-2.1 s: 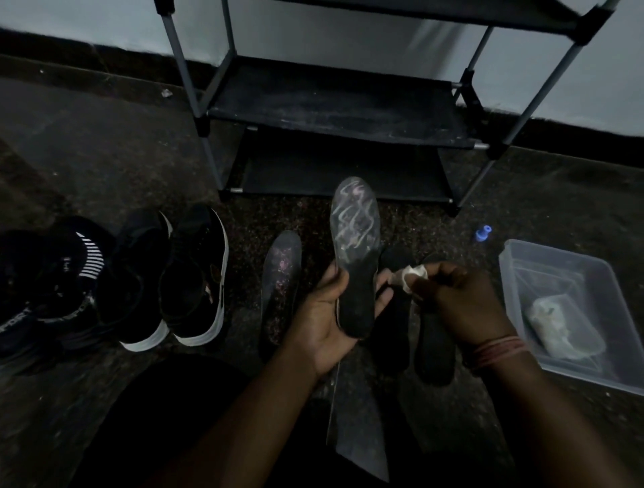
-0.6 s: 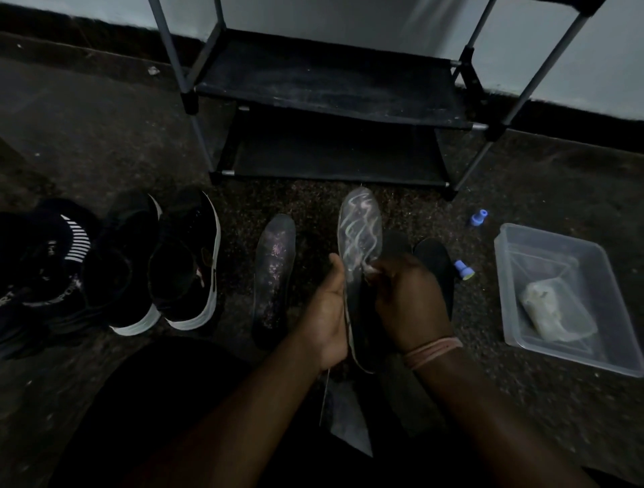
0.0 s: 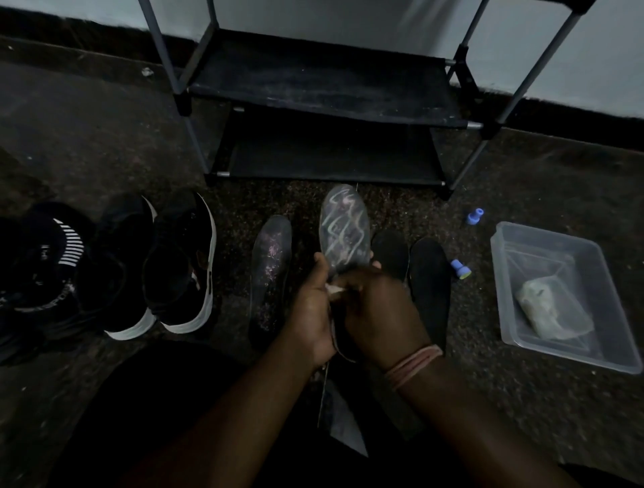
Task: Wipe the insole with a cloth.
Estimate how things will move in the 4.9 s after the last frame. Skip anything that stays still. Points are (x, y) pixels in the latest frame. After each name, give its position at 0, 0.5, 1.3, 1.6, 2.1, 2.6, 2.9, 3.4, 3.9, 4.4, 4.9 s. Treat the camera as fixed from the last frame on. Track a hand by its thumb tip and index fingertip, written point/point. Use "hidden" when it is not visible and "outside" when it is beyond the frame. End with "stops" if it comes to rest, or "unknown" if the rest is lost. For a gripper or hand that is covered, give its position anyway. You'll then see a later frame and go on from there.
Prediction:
black insole with white squiggle marks: (346, 268) (354, 271) (357, 274) (353, 269) (340, 268) (337, 273) (345, 280) (344, 290) (347, 294) (350, 295) (343, 289)
small white cloth: (335, 289) (366, 266) (368, 267) (361, 270) (346, 283) (341, 289) (345, 283) (341, 286) (345, 278) (341, 283) (336, 288)
left hand: (322, 256)/(367, 263) (332, 256)/(371, 264) (337, 263)/(375, 269) (321, 258)/(369, 257) (319, 252)/(362, 258) (326, 248)/(369, 260) (323, 254)/(367, 260) (322, 261)/(370, 270) (328, 262)/(374, 271) (324, 259)/(379, 273) (320, 258)/(371, 269)
right hand: (342, 295)/(332, 287) (371, 271)/(369, 278) (371, 275)/(363, 283) (368, 280)/(359, 280) (350, 285)/(341, 283) (348, 280)/(337, 280) (352, 278)/(349, 272) (343, 290)/(334, 279) (353, 282)/(343, 277) (360, 280)/(349, 279) (339, 287)/(331, 285)

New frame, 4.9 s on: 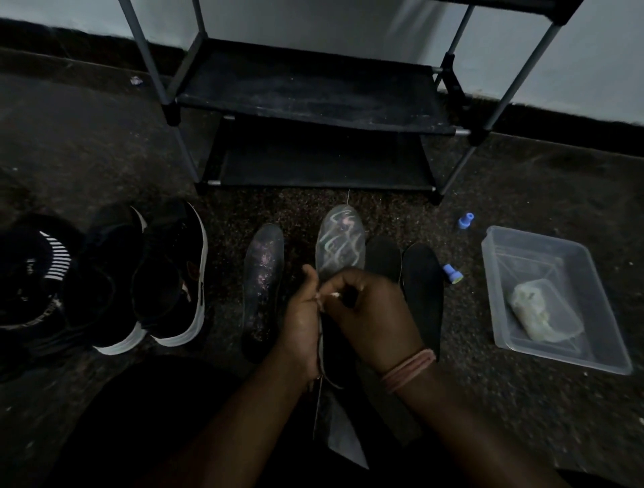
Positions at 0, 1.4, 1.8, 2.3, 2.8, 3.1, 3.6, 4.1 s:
black insole with white squiggle marks: (335, 298) (342, 311) (341, 312) (352, 315) (346, 312) (340, 312) (355, 307) (338, 311)
small white cloth: (328, 298) (337, 290) (337, 289) (341, 289) (345, 288) (342, 290) (355, 282) (368, 275)
left hand: (311, 268)/(363, 277) (320, 270)/(364, 276) (319, 272)/(362, 278) (333, 275)/(373, 284) (327, 271)/(370, 281) (325, 271)/(369, 280) (332, 271)/(369, 276) (296, 257)/(348, 262)
right hand: (331, 297)/(323, 295) (341, 289)/(337, 287) (338, 291)/(335, 288) (364, 284)/(355, 285) (351, 287)/(342, 289) (343, 291)/(335, 289) (392, 270)/(387, 272) (365, 279)/(362, 265)

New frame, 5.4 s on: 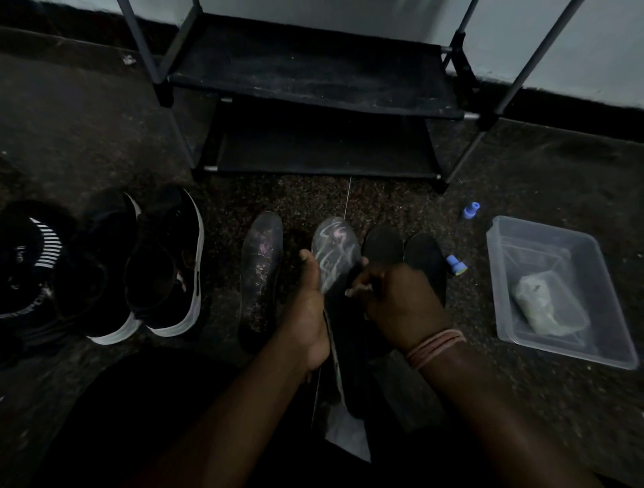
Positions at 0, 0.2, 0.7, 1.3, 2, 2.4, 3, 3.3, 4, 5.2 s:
black insole with white squiggle marks: (347, 314) (358, 322) (351, 331) (340, 343) (341, 337) (344, 334) (357, 336) (358, 336) (355, 335) (358, 353)
small white cloth: (354, 292) (369, 266) (345, 278) (344, 320) (342, 299) (335, 284) (371, 267) (365, 267) (344, 271) (341, 276)
left hand: (305, 253)/(360, 263) (321, 255)/(372, 265) (327, 265)/(365, 274) (320, 269)/(370, 283) (321, 260)/(369, 272) (324, 259)/(366, 273) (328, 265)/(372, 273) (332, 265)/(374, 275) (325, 263)/(368, 271) (318, 256)/(349, 250)
right hand: (354, 289)/(353, 292) (375, 255)/(374, 269) (356, 282)/(339, 276) (339, 303)/(329, 304) (340, 293)/(336, 296) (338, 286)/(326, 282) (374, 262)/(368, 277) (371, 271)/(363, 276) (355, 275)/(345, 273) (348, 278)/(339, 266)

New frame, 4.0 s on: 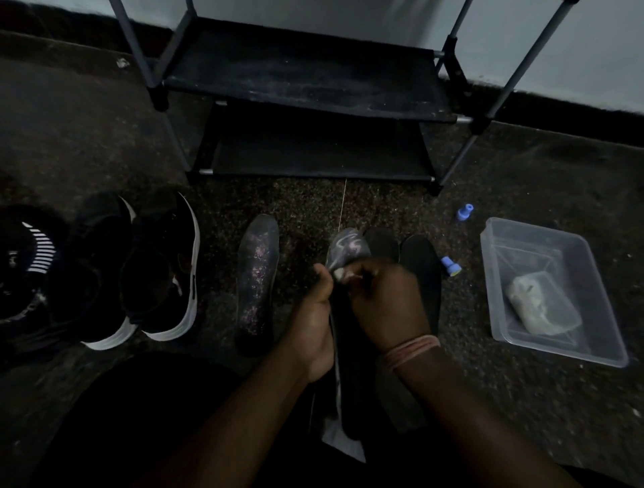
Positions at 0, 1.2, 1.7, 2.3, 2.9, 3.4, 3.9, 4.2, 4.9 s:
black insole with white squiggle marks: (351, 337) (355, 355) (356, 368) (359, 359) (354, 364) (357, 370) (347, 371) stops
small white cloth: (340, 274) (337, 279) (329, 289) (352, 281) (328, 282) (355, 269) (335, 276) (327, 281) (341, 278)
left hand: (321, 266)/(363, 273) (314, 259)/(345, 253) (313, 263)/(339, 255) (315, 259)/(343, 253) (316, 265)/(346, 260) (332, 270)/(370, 279) (319, 268)/(369, 281) (305, 261)/(363, 269) (310, 262)/(373, 282)
right hand: (351, 277)/(341, 276) (344, 281)/(335, 269) (327, 287)/(326, 287) (352, 278)/(351, 285) (331, 283)/(324, 279) (359, 267)/(356, 270) (333, 277)/(333, 276) (328, 282)/(325, 285) (341, 275)/(344, 281)

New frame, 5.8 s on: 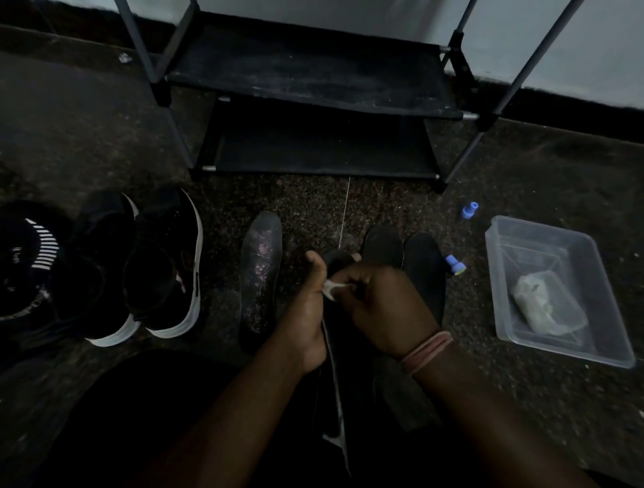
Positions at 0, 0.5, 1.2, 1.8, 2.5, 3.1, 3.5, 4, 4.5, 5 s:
black insole with white squiggle marks: (353, 357) (352, 348) (345, 330) (332, 300) (318, 288) (322, 300) (317, 294) (321, 327) stops
dusty insole with pink specks: (260, 279) (260, 279) (260, 279) (260, 279) (260, 279) (260, 279) (260, 279) (256, 280) (271, 288) (334, 354)
small white cloth: (332, 289) (395, 239) (358, 273) (349, 275) (317, 321) (358, 322) (346, 320) (346, 300) (355, 331) (363, 353)
left hand: (314, 252)/(364, 263) (311, 253)/(349, 270) (308, 266)/(348, 270) (318, 257)/(354, 263) (302, 259)/(335, 259) (299, 266)/(343, 284) (295, 266)/(318, 274) (291, 287)/(243, 277) (309, 324)/(277, 297) (355, 378)/(349, 346)
right hand: (335, 286)/(329, 283) (397, 239)/(391, 228) (354, 269)/(361, 268) (347, 279)/(346, 269) (318, 320)/(314, 313) (353, 312)/(354, 322) (345, 300)/(344, 316) (342, 292)/(345, 308) (350, 324)/(344, 345) (350, 344)/(353, 373)

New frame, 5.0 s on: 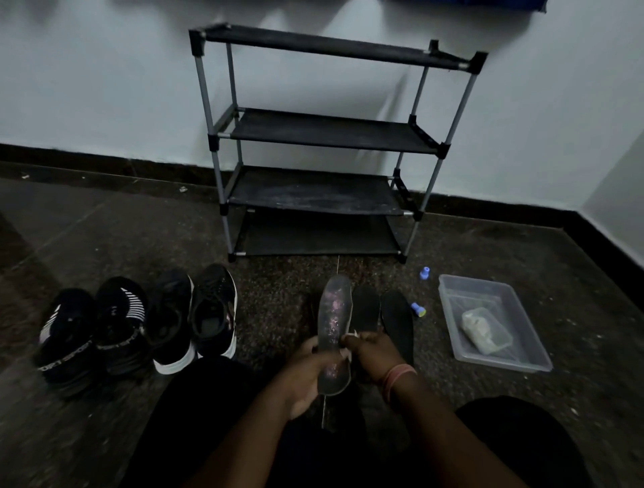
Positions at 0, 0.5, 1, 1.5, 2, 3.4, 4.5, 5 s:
dusty insole with pink specks: (334, 334) (319, 321) (311, 303) (307, 297) (300, 291) (294, 296) (322, 323) (326, 326)
small white cloth: (351, 340) (337, 334) (333, 306) (316, 325) (303, 317) (304, 325) (317, 317) (319, 314)
left hand: (347, 353)/(344, 343) (310, 319)/(332, 320) (306, 304)/(328, 306) (296, 292)/(331, 297) (289, 293)/(321, 290) (283, 298)/(314, 294) (311, 300)/(339, 307) (309, 303)/(341, 311)
right hand: (343, 338)/(346, 351) (332, 330)/(331, 344) (335, 312)/(333, 297) (317, 326)/(309, 321) (309, 318)/(292, 315) (308, 326)/(295, 327) (322, 320)/(312, 313) (324, 318)/(317, 314)

